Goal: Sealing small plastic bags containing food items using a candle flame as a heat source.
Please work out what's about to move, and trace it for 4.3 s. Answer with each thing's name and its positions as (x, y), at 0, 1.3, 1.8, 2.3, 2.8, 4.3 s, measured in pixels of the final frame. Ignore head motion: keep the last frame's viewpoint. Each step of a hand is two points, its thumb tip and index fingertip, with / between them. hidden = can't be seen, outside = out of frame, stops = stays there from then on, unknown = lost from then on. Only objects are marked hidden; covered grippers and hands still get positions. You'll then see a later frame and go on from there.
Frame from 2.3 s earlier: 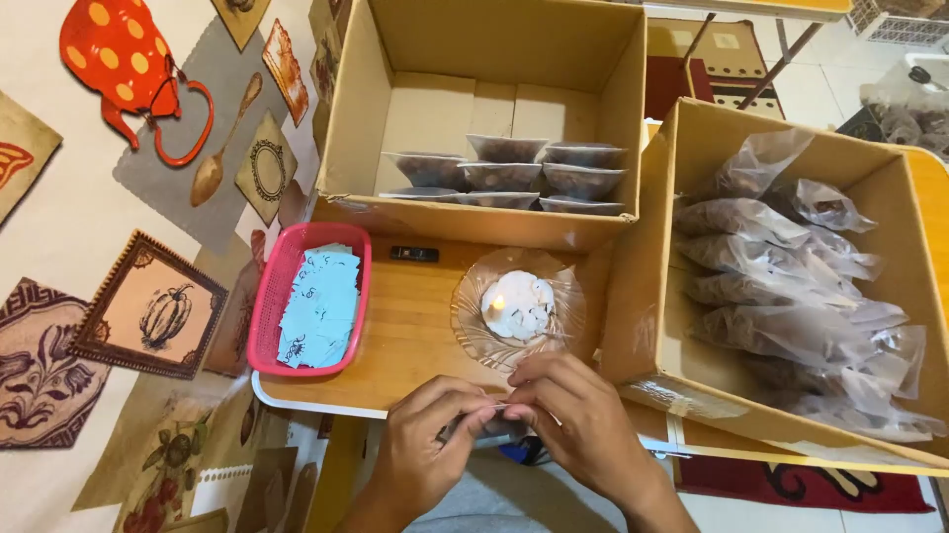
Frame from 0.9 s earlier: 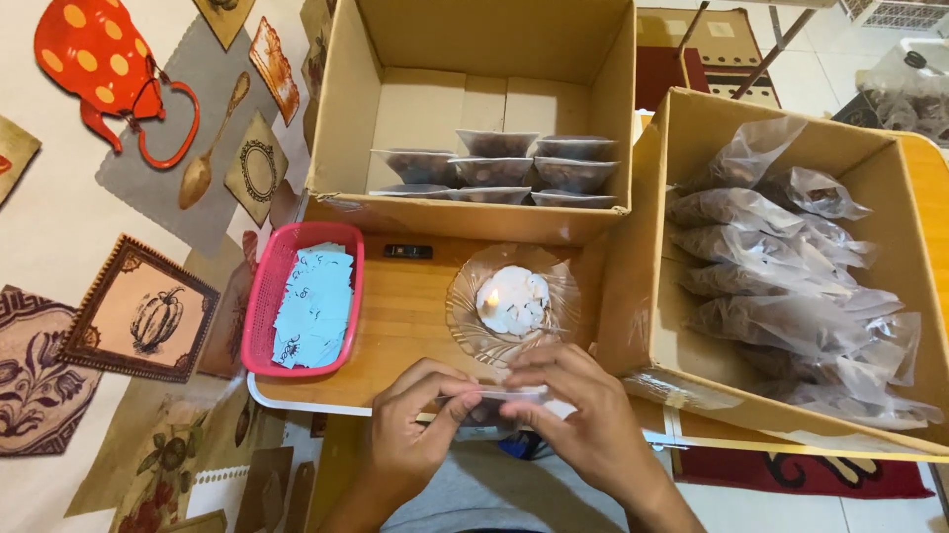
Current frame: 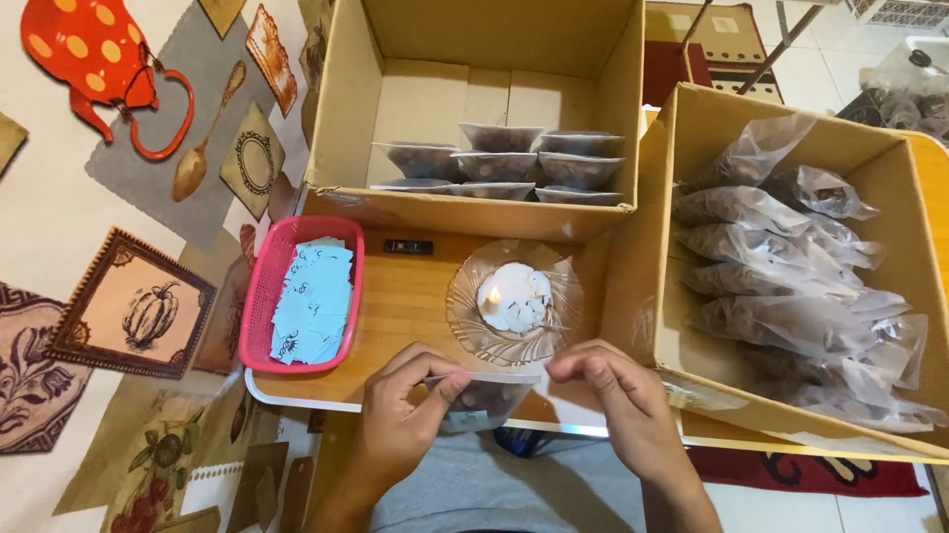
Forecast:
small clear food bag with blue Queen label: (480, 401) (461, 352) (463, 335) (471, 340) (477, 350) (484, 370)
left hand: (462, 375)/(464, 383) (463, 289)/(466, 295) (468, 268)/(469, 287) (479, 271)/(479, 287) (488, 285)/(488, 294) (490, 306)/(486, 324)
right hand: (588, 361)/(551, 373) (505, 312)/(508, 333) (509, 305)/(508, 327) (518, 318)/(519, 338) (526, 331)/(526, 348) (530, 347)/(532, 367)

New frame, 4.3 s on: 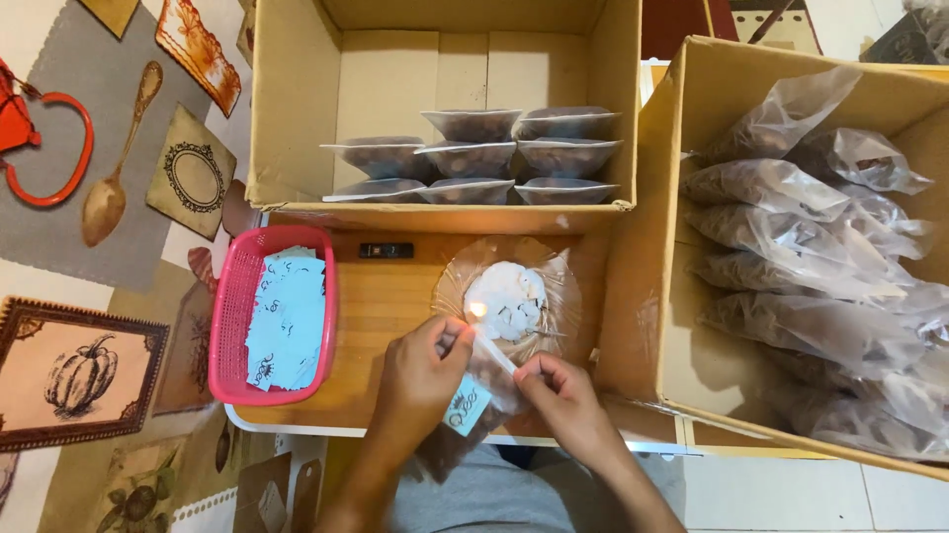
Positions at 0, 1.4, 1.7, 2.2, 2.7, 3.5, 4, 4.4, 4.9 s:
small clear food bag with blue Queen label: (466, 404) (485, 490) (479, 488) (482, 496) (487, 488) (455, 441) (439, 423) (430, 377) (430, 360)
left hand: (468, 332)/(465, 350) (475, 465)/(471, 443) (444, 440)/(444, 451) (465, 454)/(462, 460) (479, 453)/(474, 456) (411, 406)/(422, 420) (414, 356)/(419, 356) (411, 317)/(418, 323) (414, 298)/(421, 301)
right hand: (517, 371)/(520, 394) (505, 484)/(504, 473) (501, 480)/(502, 473) (497, 485)/(499, 477) (502, 474)/(507, 469) (510, 440)/(523, 441) (491, 374)/(488, 389) (482, 329)/(483, 348) (498, 328)/(495, 347)

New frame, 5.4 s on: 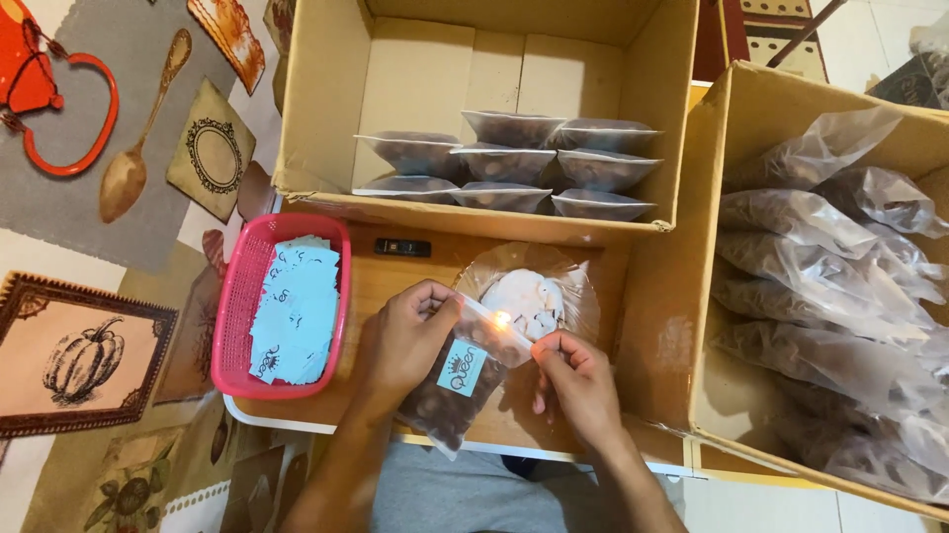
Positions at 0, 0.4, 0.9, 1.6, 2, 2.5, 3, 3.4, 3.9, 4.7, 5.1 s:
small clear food bag with blue Queen label: (464, 372) (470, 378) (481, 386) (484, 392) (490, 426) (517, 462) (519, 500) (515, 511) (519, 497) (516, 480) (528, 488)
left hand: (457, 297)/(459, 314) (467, 309)/(470, 318) (480, 316)/(486, 326) (485, 323)/(493, 331) (487, 359)/(491, 367) (502, 431)/(504, 434) (511, 473)/(512, 470) (513, 475)/(514, 476) (521, 480)/(517, 448) (476, 450)/(484, 449) (489, 484)/(493, 421)
right hand: (536, 349)/(534, 367) (544, 358)/(541, 374) (556, 368)/(549, 383) (559, 385)/(552, 396) (565, 412)/(543, 423) (533, 451)/(529, 443) (530, 477)/(556, 403) (524, 489)/(532, 420) (524, 484)/(523, 474) (558, 466)/(560, 462) (574, 468)/(568, 466)

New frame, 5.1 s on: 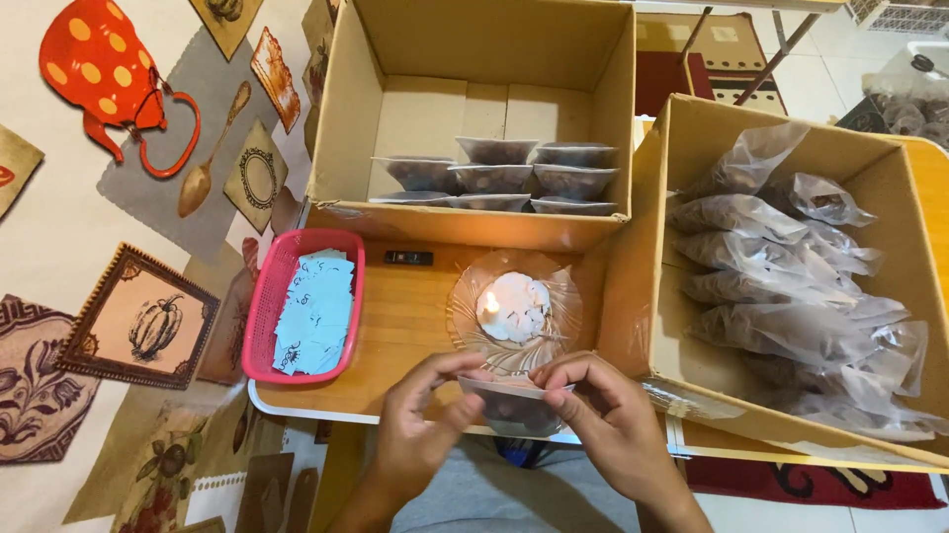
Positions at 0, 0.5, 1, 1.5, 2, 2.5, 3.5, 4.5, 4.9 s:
small clear food bag with blue Queen label: (513, 407) (529, 408) (535, 416) (520, 380) (521, 358) (512, 351) (510, 353) (520, 336) (513, 347)
left hand: (480, 397)/(484, 358) (520, 401)/(510, 403) (489, 401)/(483, 411) (477, 357)/(479, 369) (477, 345)/(482, 359) (468, 345)/(465, 360) (465, 349)/(465, 366) (479, 318)/(480, 331) (467, 335)/(467, 353)
right hand: (550, 390)/(546, 394) (556, 378)/(548, 385) (541, 343)/(540, 356) (522, 319)/(522, 334) (520, 295)/(515, 311) (508, 289)/(506, 306) (505, 289)/(505, 307) (532, 270)/(535, 281) (515, 284)/(516, 297)

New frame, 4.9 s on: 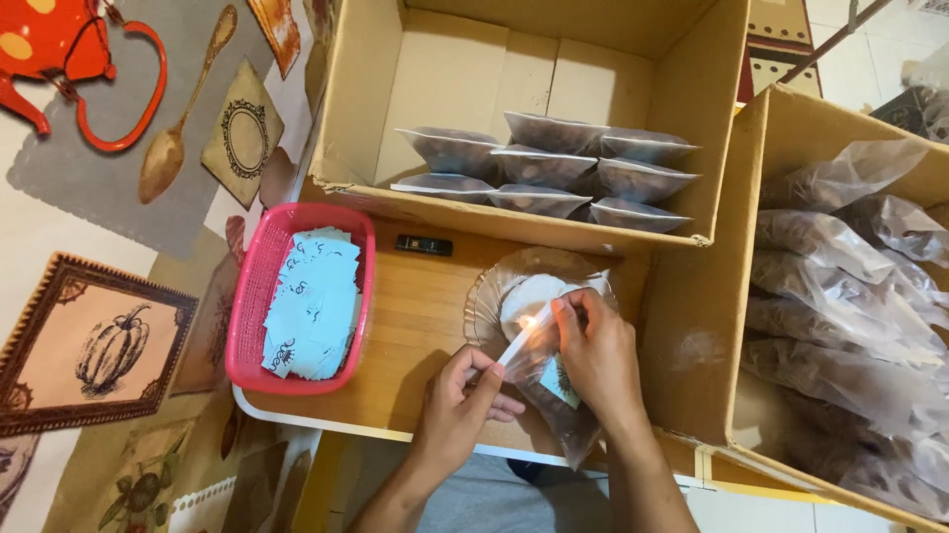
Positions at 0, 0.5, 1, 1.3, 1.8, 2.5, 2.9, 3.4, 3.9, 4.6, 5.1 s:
small clear food bag with blue Queen label: (555, 381) (539, 402) (542, 471) (548, 499) (529, 509) outside outside (578, 532) (568, 506) (555, 508) (561, 473)
left hand: (503, 364)/(500, 382) (488, 394)/(484, 410) (524, 440)/(523, 438) (541, 487)/(545, 481) (515, 479)/(520, 475) (549, 511)/(545, 505) (532, 513)/(520, 506) (575, 506)/(577, 496) (557, 486)/(550, 483) (529, 467)/(522, 466) (445, 386)/(455, 397)
right hand: (561, 303)/(558, 316) (546, 324)/(541, 344) (561, 397)/(556, 401) (564, 479)/(557, 439) (631, 487)/(618, 481) (597, 519)/(583, 510) (610, 512)/(594, 498) (587, 515)/(580, 502) (619, 481)/(590, 473) (589, 486)/(588, 491) (607, 415)/(601, 421)

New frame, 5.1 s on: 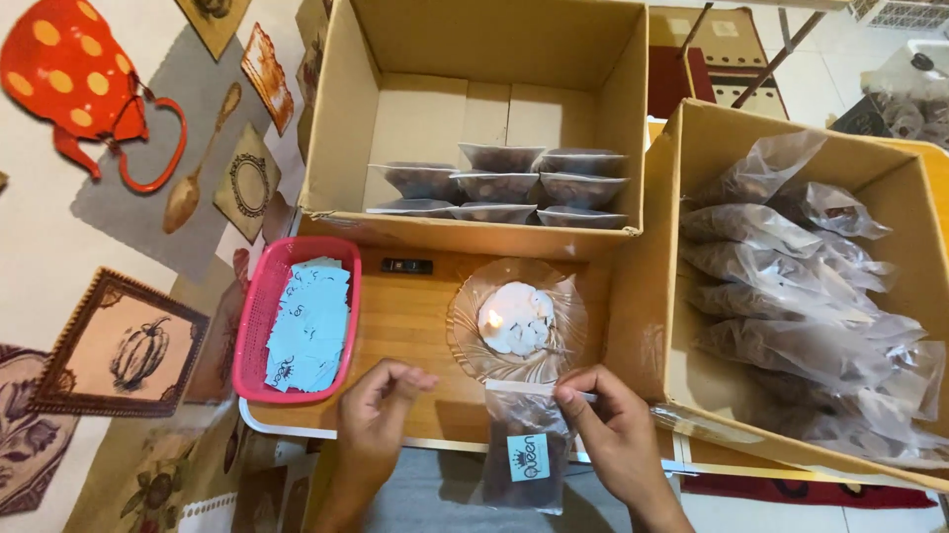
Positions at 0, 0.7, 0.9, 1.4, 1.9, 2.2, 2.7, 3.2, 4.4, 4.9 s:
small clear food bag with blue Queen label: (525, 447) (490, 404) (465, 388) (464, 364) (474, 369) (477, 374) (481, 385) (482, 412) (509, 440) (500, 443)
left hand: (415, 372)/(428, 386) (467, 348)/(474, 361) (453, 332)/(456, 348) (468, 298)/(467, 320) (482, 299)/(477, 327) (486, 307)/(484, 330) (494, 316)/(487, 344) (486, 350)/(488, 370) (492, 416)/(497, 416) (463, 416)/(468, 422)
right hand: (561, 391)/(559, 399) (521, 347)/(522, 362) (515, 343)/(516, 368) (522, 348)/(520, 371) (532, 360)/(531, 383) (537, 367)/(537, 391) (543, 381)/(541, 404) (537, 389)/(525, 390) (527, 429)/(534, 426) (542, 430)/(546, 429)

